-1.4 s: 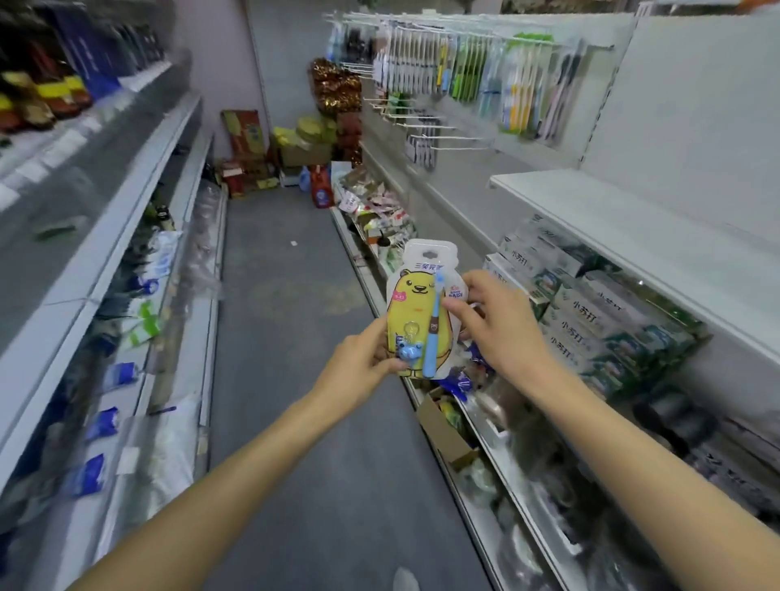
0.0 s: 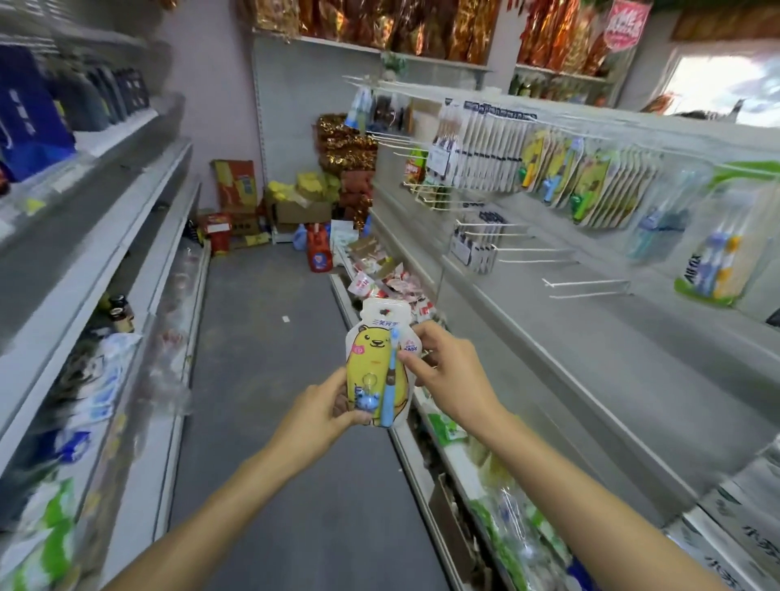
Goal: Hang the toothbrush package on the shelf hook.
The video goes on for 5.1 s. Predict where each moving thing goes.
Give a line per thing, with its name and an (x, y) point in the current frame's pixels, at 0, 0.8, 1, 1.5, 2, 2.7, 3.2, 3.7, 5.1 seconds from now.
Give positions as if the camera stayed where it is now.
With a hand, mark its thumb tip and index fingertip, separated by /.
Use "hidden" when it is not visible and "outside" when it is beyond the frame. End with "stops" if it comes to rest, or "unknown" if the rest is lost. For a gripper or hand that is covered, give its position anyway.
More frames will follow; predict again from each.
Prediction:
blue toothbrush in yellow bear package: (379, 366) (391, 242) (400, 230) (436, 207) (461, 185) (493, 155) (509, 157) (520, 159) (553, 165)
left hand: (373, 416)/(372, 374) (386, 273)/(387, 247) (394, 259)/(396, 235) (422, 233)/(434, 214) (445, 211)/(459, 195) (473, 183)/(490, 168) (489, 185)/(505, 170) (499, 186)/(516, 172) (533, 191)/(544, 182)
right hand: (398, 351)/(403, 347) (403, 229)/(406, 228) (411, 218)/(413, 215) (447, 198)/(450, 197) (470, 176)/(468, 169) (507, 146)/(506, 141) (521, 145)/(524, 143) (529, 146)/(537, 147) (558, 149)/(566, 160)

